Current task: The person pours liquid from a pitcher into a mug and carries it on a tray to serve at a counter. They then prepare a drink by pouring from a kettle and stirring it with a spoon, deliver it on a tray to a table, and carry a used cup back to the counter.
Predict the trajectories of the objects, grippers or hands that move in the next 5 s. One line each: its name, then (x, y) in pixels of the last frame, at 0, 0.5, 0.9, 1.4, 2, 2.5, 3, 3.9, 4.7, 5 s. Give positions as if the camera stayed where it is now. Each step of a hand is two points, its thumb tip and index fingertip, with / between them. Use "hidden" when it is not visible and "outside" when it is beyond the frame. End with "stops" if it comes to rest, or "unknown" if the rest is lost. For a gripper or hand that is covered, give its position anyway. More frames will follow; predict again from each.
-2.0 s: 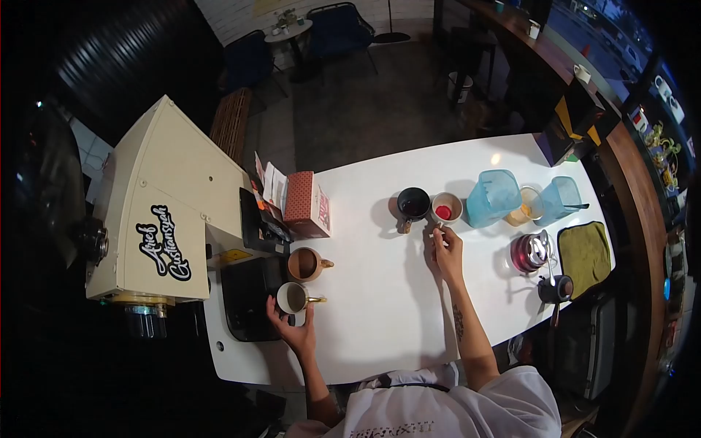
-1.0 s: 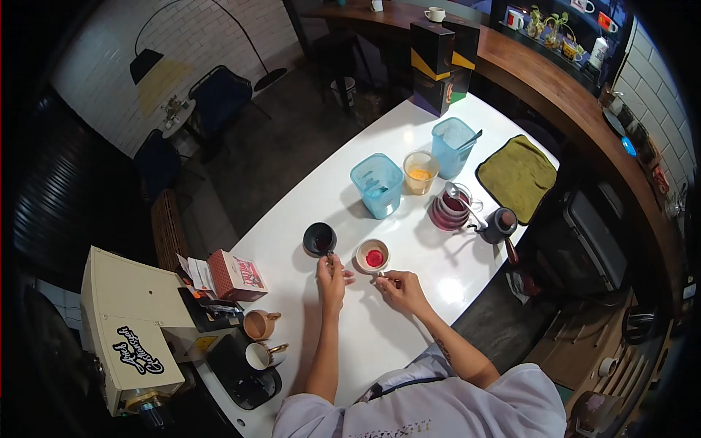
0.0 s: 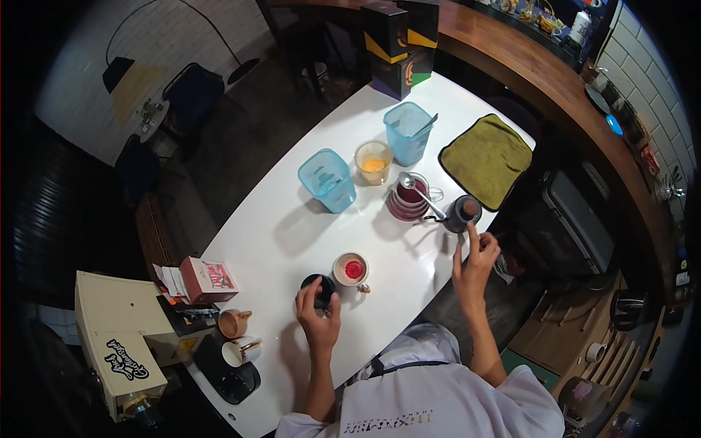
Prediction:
beige mug with red drink: (350, 270) (353, 270) (368, 269) (384, 266) stops
black gooseneck kettle: (462, 215) (462, 215) (462, 227) (459, 240) (445, 247) (442, 252) (443, 248) stops
left hand: (338, 296)/(319, 279) (365, 283)/(332, 253) (379, 282)/(351, 252) (394, 279)/(368, 250) (392, 281)/(370, 251) stops
right hand: (461, 248)/(472, 222) (466, 238)/(476, 203) (469, 251)/(477, 214) (467, 265)/(473, 229) (453, 277)/(452, 238) (451, 282)/(448, 243) (451, 281)/(447, 242) (454, 279)/(452, 239) stops

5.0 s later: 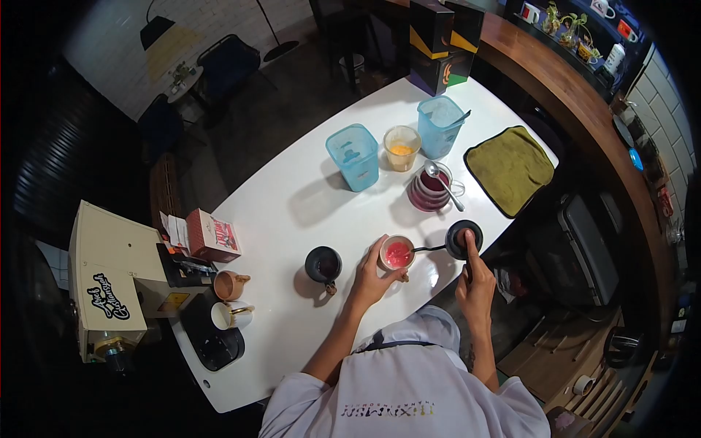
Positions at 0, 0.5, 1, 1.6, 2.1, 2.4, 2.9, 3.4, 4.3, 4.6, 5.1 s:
beige mug with red drink: (396, 254) (397, 254) (396, 254) (396, 254) (396, 254) (396, 255) (396, 254) (396, 254) (386, 243) stops
black gooseneck kettle: (463, 240) (464, 241) (465, 241) (461, 241) (461, 243) (462, 242) (458, 244) (453, 246) (468, 227) stops
right hand: (467, 276)/(472, 232) (465, 276)/(472, 234) (467, 277)/(472, 233) (463, 276)/(469, 234) (461, 279)/(469, 235) (464, 278)/(469, 235) (463, 279)/(466, 235) (460, 271)/(477, 232) (468, 250)/(492, 216) (470, 226)/(483, 208) (456, 204)/(463, 202)

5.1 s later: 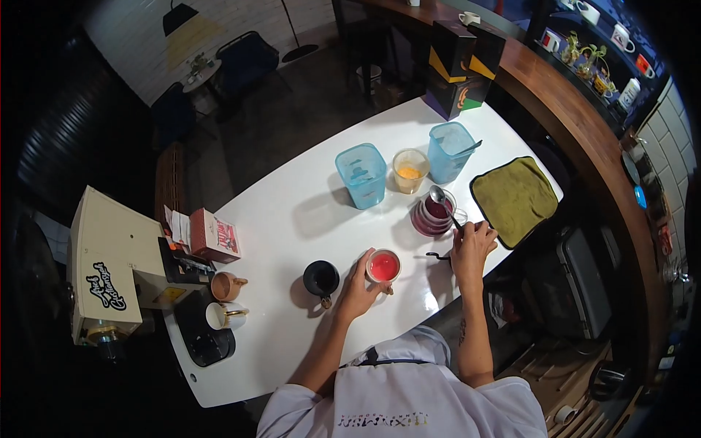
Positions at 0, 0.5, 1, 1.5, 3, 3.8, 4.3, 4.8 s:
metal spoon: (449, 212) (425, 242) (392, 271) (392, 261) stops
right hand: (457, 233)/(464, 232) (447, 261)/(450, 264) (402, 279)/(408, 285) (402, 272)/(400, 262) (401, 270)/(399, 263) (400, 266)/(399, 261) (397, 270)/(397, 267) (396, 266)/(394, 262)

